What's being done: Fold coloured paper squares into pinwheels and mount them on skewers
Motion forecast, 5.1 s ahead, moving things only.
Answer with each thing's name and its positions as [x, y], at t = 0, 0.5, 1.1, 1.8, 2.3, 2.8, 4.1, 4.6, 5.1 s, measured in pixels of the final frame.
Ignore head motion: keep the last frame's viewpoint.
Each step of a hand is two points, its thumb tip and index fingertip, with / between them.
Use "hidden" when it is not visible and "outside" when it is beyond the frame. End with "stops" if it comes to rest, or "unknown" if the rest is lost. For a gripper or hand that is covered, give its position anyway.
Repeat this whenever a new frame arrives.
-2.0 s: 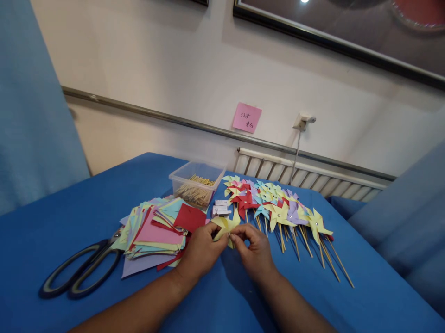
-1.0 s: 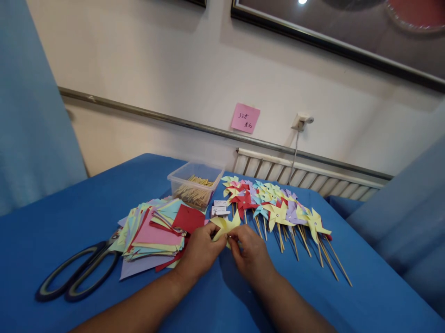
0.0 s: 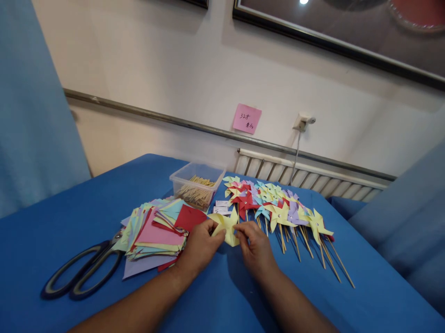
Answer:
yellow paper pinwheel: [227, 226] [225, 224] [215, 209] [222, 217] [223, 218] stops
left hand: [227, 230]/[224, 235] [225, 226]/[219, 232] [215, 211]/[210, 216] [222, 219]/[217, 224] [224, 220]/[218, 225] stops
right hand: [241, 235]/[232, 230] [236, 242]/[235, 244] [232, 239]/[227, 235] [235, 227]/[239, 231] [236, 228]/[240, 232] [232, 229]/[236, 233] [234, 245]/[229, 244] [236, 244]/[230, 245] [237, 247]/[234, 252]

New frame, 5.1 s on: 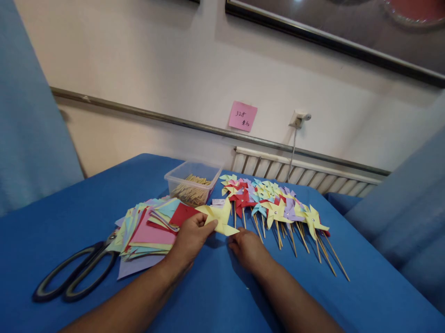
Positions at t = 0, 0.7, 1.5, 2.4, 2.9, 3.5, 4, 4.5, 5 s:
left hand: [221, 220]/[216, 224] [220, 221]/[215, 224] [216, 217]/[212, 221] [218, 217]/[212, 224] [218, 218]/[212, 224] [218, 218]/[212, 224] [219, 218]/[214, 222] [221, 224]/[216, 229] [225, 232]/[221, 236]
right hand: [233, 245]/[231, 250] [229, 248]/[229, 252] [229, 246]/[226, 246] [231, 246]/[227, 247] [236, 250]/[229, 250] [231, 248]/[225, 250] [236, 241]/[231, 240] [238, 229]/[234, 227] [233, 236]/[228, 235]

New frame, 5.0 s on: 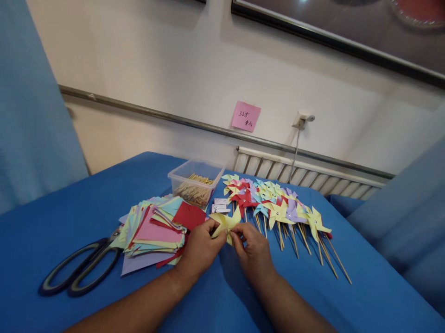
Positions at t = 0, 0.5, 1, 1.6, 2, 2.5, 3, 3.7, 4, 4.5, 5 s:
yellow paper pinwheel: [227, 225] [226, 225] [225, 224] [226, 224] [225, 223] [235, 237] [234, 236] [234, 237] [232, 236] [228, 224] [225, 222]
left hand: [227, 231]/[224, 235] [228, 230]/[224, 235] [228, 229]/[223, 234] [227, 228]/[224, 232] [226, 225]/[223, 228] [236, 239]/[233, 238] [236, 237]/[232, 239] [235, 236]/[232, 240] [236, 236]/[230, 239] [229, 226]/[228, 224] [227, 224]/[225, 224]
right hand: [236, 235]/[231, 234] [235, 235]/[231, 234] [237, 235]/[232, 232] [238, 232]/[233, 229] [248, 220]/[248, 218] [249, 223]/[247, 219] [246, 229]/[240, 226] [245, 232]/[239, 229] [241, 235]/[236, 233] [249, 224]/[246, 219] [235, 232]/[234, 229]

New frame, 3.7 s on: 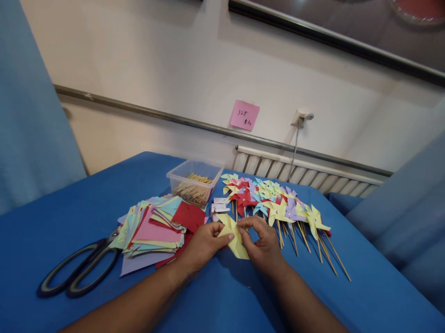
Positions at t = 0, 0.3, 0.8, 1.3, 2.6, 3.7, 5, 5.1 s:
yellow paper pinwheel: [233, 236] [232, 235] [227, 223] [224, 221] [236, 234] [237, 228] [235, 223] [236, 224]
left hand: [235, 235]/[231, 239] [235, 235]/[230, 238] [228, 225]/[228, 224] [226, 223]/[224, 223] [238, 234]/[226, 206] [236, 230]/[233, 217] [234, 228]/[239, 233] [232, 227]/[239, 231]
right hand: [244, 231]/[238, 228] [241, 234]/[235, 232] [248, 223]/[245, 218] [234, 231]/[233, 228] [244, 225]/[250, 235] [237, 234]/[234, 229] [234, 230]/[232, 233] [234, 230]/[232, 232]

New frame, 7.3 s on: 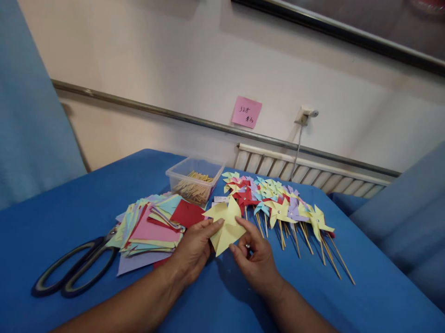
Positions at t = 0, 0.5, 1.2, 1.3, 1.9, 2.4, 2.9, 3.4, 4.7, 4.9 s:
yellow paper pinwheel: [226, 223] [234, 236] [238, 237] [238, 238] [237, 238] [237, 239] [235, 242] [232, 237] [226, 228] [224, 230]
left hand: [227, 220]/[229, 222] [235, 230]/[233, 237] [240, 234]/[244, 238] [239, 232]/[243, 239] [235, 228]/[234, 242] [239, 233]/[237, 244] [234, 230]/[229, 239] [232, 229]/[227, 236] [227, 224]/[221, 231] [227, 226]/[222, 233]
right hand: [233, 247]/[237, 218] [249, 223]/[243, 227] [239, 231]/[235, 228] [239, 231]/[234, 229] [235, 238]/[231, 234] [236, 236]/[231, 235] [236, 238]/[231, 238] [254, 222]/[251, 228] [229, 253]/[227, 260] [230, 244]/[230, 254]

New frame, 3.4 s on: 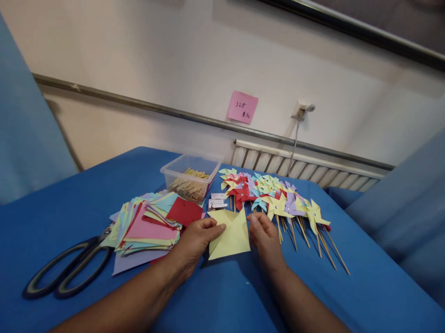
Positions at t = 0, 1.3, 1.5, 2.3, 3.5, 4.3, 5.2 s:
yellow paper pinwheel: [229, 233] [222, 225] [221, 227] [224, 229] [225, 228] [230, 234] [227, 263]
left hand: [228, 225]/[224, 232] [223, 221]/[218, 228] [224, 223]/[218, 230] [228, 227]/[221, 234] [229, 226]/[224, 236] [232, 227]/[227, 232] [233, 255]/[233, 239]
right hand: [251, 218]/[248, 224] [226, 249]/[224, 256] [227, 241]/[227, 250] [227, 236]/[231, 247] [227, 234]/[232, 246] [244, 219]/[243, 229] [232, 252]/[232, 258]

